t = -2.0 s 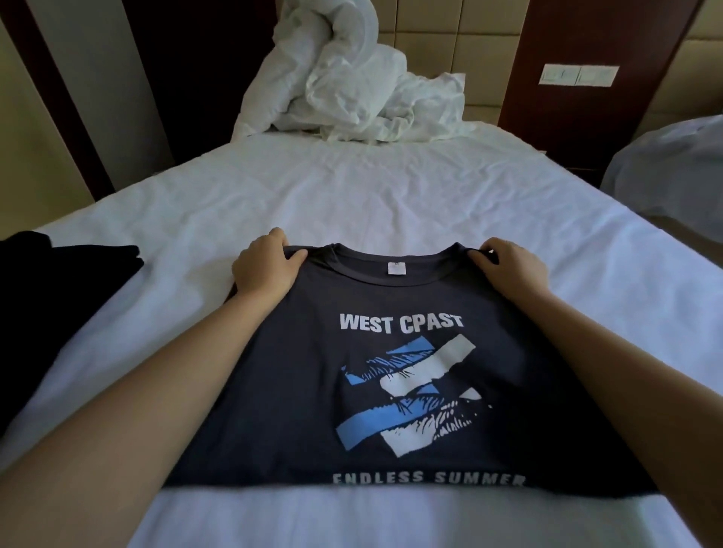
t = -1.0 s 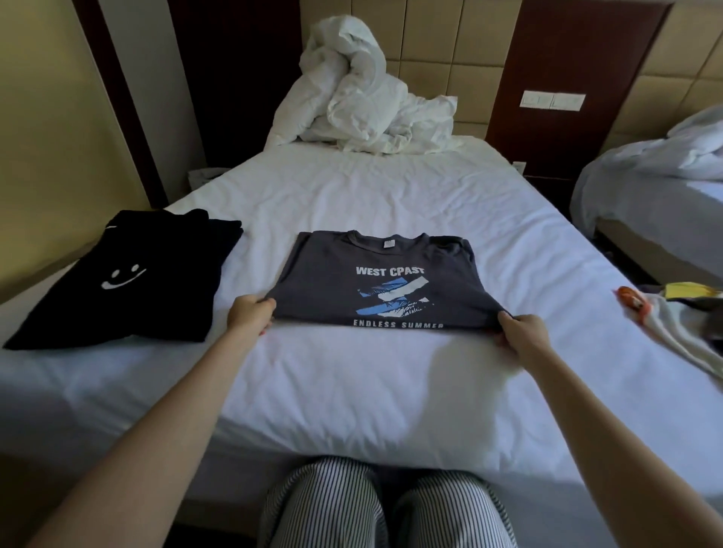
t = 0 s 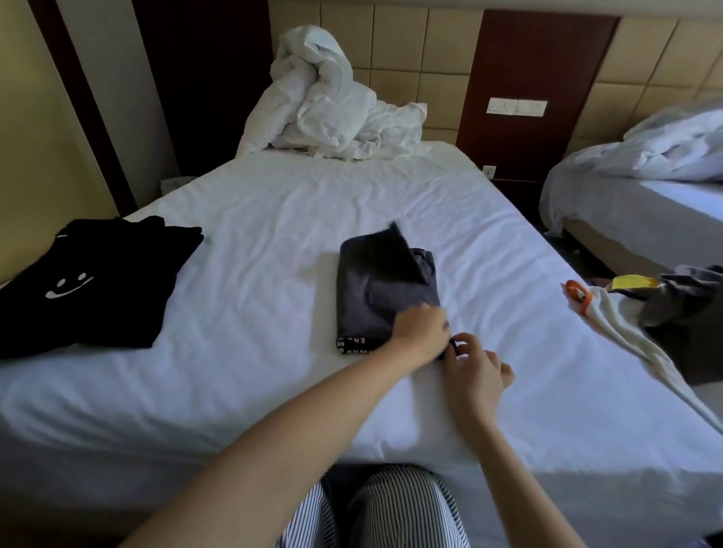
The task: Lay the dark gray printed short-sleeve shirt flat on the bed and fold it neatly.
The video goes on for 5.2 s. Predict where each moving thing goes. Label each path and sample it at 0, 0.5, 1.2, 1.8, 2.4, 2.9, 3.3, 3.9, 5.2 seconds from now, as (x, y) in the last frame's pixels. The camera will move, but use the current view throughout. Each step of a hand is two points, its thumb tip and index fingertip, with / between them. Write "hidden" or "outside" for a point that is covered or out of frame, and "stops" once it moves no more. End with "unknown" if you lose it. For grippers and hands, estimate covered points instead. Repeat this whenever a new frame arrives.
dark gray printed short-sleeve shirt: (384, 290) (390, 299) (391, 298) (386, 305) (387, 302) (387, 302) (386, 304) (294, 293) (104, 271)
left hand: (441, 317)/(436, 320) (454, 335)/(456, 331) (355, 331)/(361, 318) (410, 268)/(413, 267) (411, 268)/(414, 258) (375, 319)/(380, 302) (367, 288)/(350, 291) (267, 245)/(275, 238) (43, 280)/(32, 268)
right hand: (452, 344)/(450, 339) (462, 340)/(458, 337) (456, 337)/(454, 350) (395, 302)/(404, 285) (392, 320)/(401, 296) (396, 303)/(409, 296) (400, 292)/(419, 297) (309, 254)/(311, 250) (109, 282)/(142, 268)

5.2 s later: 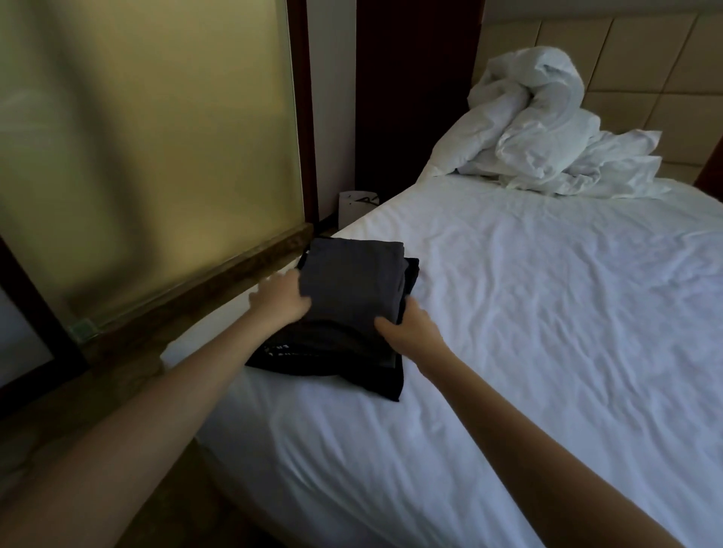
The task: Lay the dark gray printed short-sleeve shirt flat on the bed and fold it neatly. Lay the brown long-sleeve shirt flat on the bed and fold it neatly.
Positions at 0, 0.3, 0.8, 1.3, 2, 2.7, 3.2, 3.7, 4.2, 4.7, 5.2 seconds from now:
left hand: (308, 297)/(298, 283) (371, 288)/(355, 267) (335, 303)/(331, 284) (432, 361)/(414, 366) outside outside outside outside outside outside outside
right hand: (370, 319)/(390, 304) (340, 332)/(360, 303) (357, 345)/(365, 314) (499, 410)/(488, 383) outside outside outside outside outside outside outside

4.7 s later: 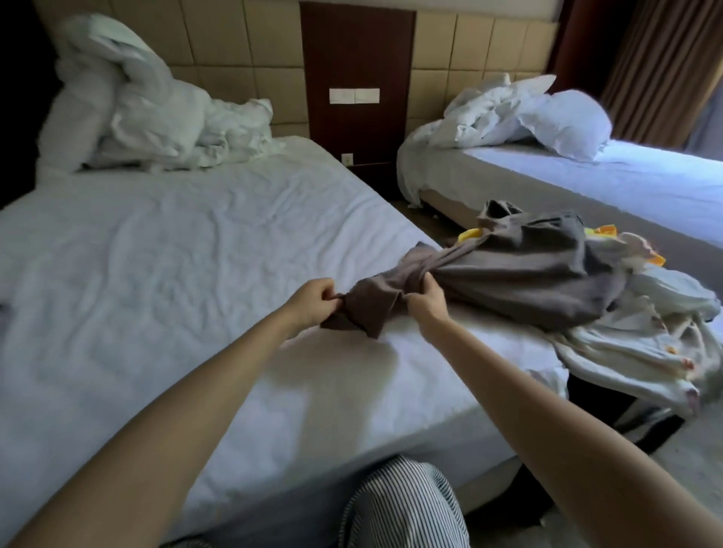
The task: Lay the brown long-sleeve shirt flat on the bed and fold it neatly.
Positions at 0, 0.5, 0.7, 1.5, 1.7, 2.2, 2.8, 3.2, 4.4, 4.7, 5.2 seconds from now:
brown long-sleeve shirt: (508, 271) (428, 299) (430, 299) (416, 291) (419, 296) (331, 306) (256, 274) (170, 260) (203, 333) (193, 201) (182, 222)
left hand: (337, 302)/(327, 302) (400, 303)/(379, 284) (381, 305)/(394, 312) (393, 299)/(406, 292) (391, 285)/(407, 280) (233, 255)/(250, 259) (139, 205)/(148, 204) (25, 240)/(25, 241) (43, 309)/(41, 297) (6, 83)/outside (62, 276)/(82, 259)
right hand: (402, 304)/(402, 282) (394, 336)/(382, 335) (470, 305)/(478, 293) (430, 351)/(415, 338) (452, 312)/(451, 290) (337, 326)/(330, 287) (251, 214)/(278, 226) (239, 217)/(250, 218) (273, 265)/(288, 242) (259, 98)/(258, 82) (287, 226)/(268, 217)

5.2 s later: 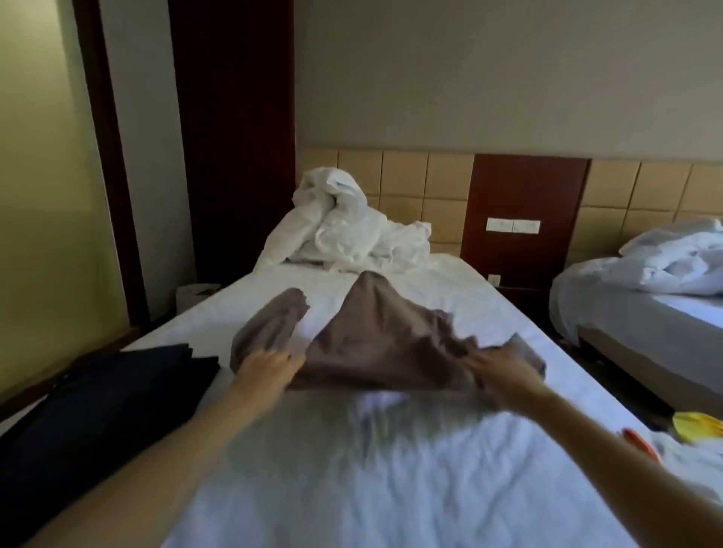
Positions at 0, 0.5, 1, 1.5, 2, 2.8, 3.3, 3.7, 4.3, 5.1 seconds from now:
brown long-sleeve shirt: (382, 345) (383, 431) (382, 479) (387, 477) (391, 477) (391, 448) (411, 477) (375, 467) (368, 463) (379, 468)
left hand: (282, 369)/(296, 356) (306, 512)/(317, 486) outside/(301, 523) (323, 531)/outside outside/(425, 537) (545, 416)/(504, 414) (381, 351)/(394, 344) (278, 368)/(295, 366) (270, 356)/(289, 353) (326, 373)/(327, 368)
right hand: (477, 371)/(456, 355) outside/(439, 501) outside outside outside outside/(558, 498) outside/(504, 499) outside/(464, 493) (419, 443)/(428, 456) (472, 444)/(479, 425)

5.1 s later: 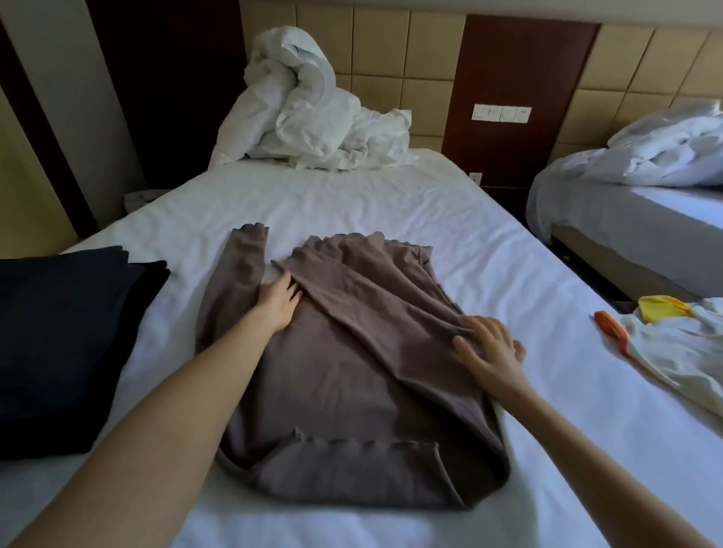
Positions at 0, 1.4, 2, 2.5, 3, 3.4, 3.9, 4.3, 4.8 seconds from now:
brown long-sleeve shirt: (352, 362) (344, 353) (363, 362) (362, 362) (374, 362) (359, 358) (361, 357) (352, 364) (349, 374)
left hand: (292, 272)/(293, 268) (145, 339)/(164, 328) (313, 377)/(316, 347) (307, 382)/(318, 350) (295, 317)/(299, 326) (307, 321)/(300, 312) (265, 318)/(258, 330) (285, 390)/(270, 368) (231, 479)/(257, 394)
right hand: (448, 334)/(456, 316) (255, 444)/(244, 390) (332, 315)/(327, 302) (297, 274)/(287, 271) (374, 291)/(389, 269) (343, 270)/(337, 265) (392, 269)/(394, 270) (365, 334)/(372, 305) (393, 410)/(387, 377)

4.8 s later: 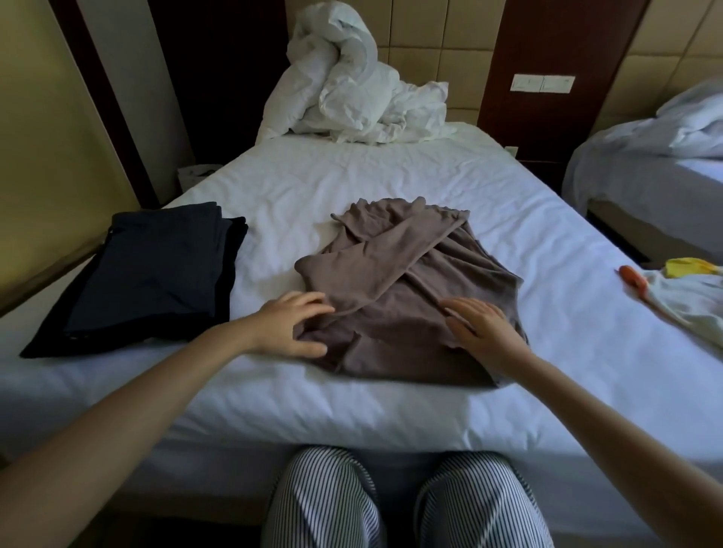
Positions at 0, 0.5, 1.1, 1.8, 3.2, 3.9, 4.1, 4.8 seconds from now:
brown long-sleeve shirt: (409, 294) (415, 295) (415, 290) (443, 364) (395, 306) (400, 297) (394, 276) (405, 280)
left hand: (330, 353)/(335, 310) (327, 334)/(330, 330) (343, 342)/(342, 332) (333, 390)/(339, 395) (315, 233)/(318, 237) (328, 236)/(325, 241) (331, 203)/(328, 207) (355, 265)/(346, 254)
right hand: (445, 315)/(436, 300) (491, 398)/(472, 366) (493, 354)/(487, 365) (566, 370)/(555, 376) (478, 238)/(474, 241) (458, 232)/(461, 238) (465, 206)/(468, 215) (459, 271)/(457, 255)

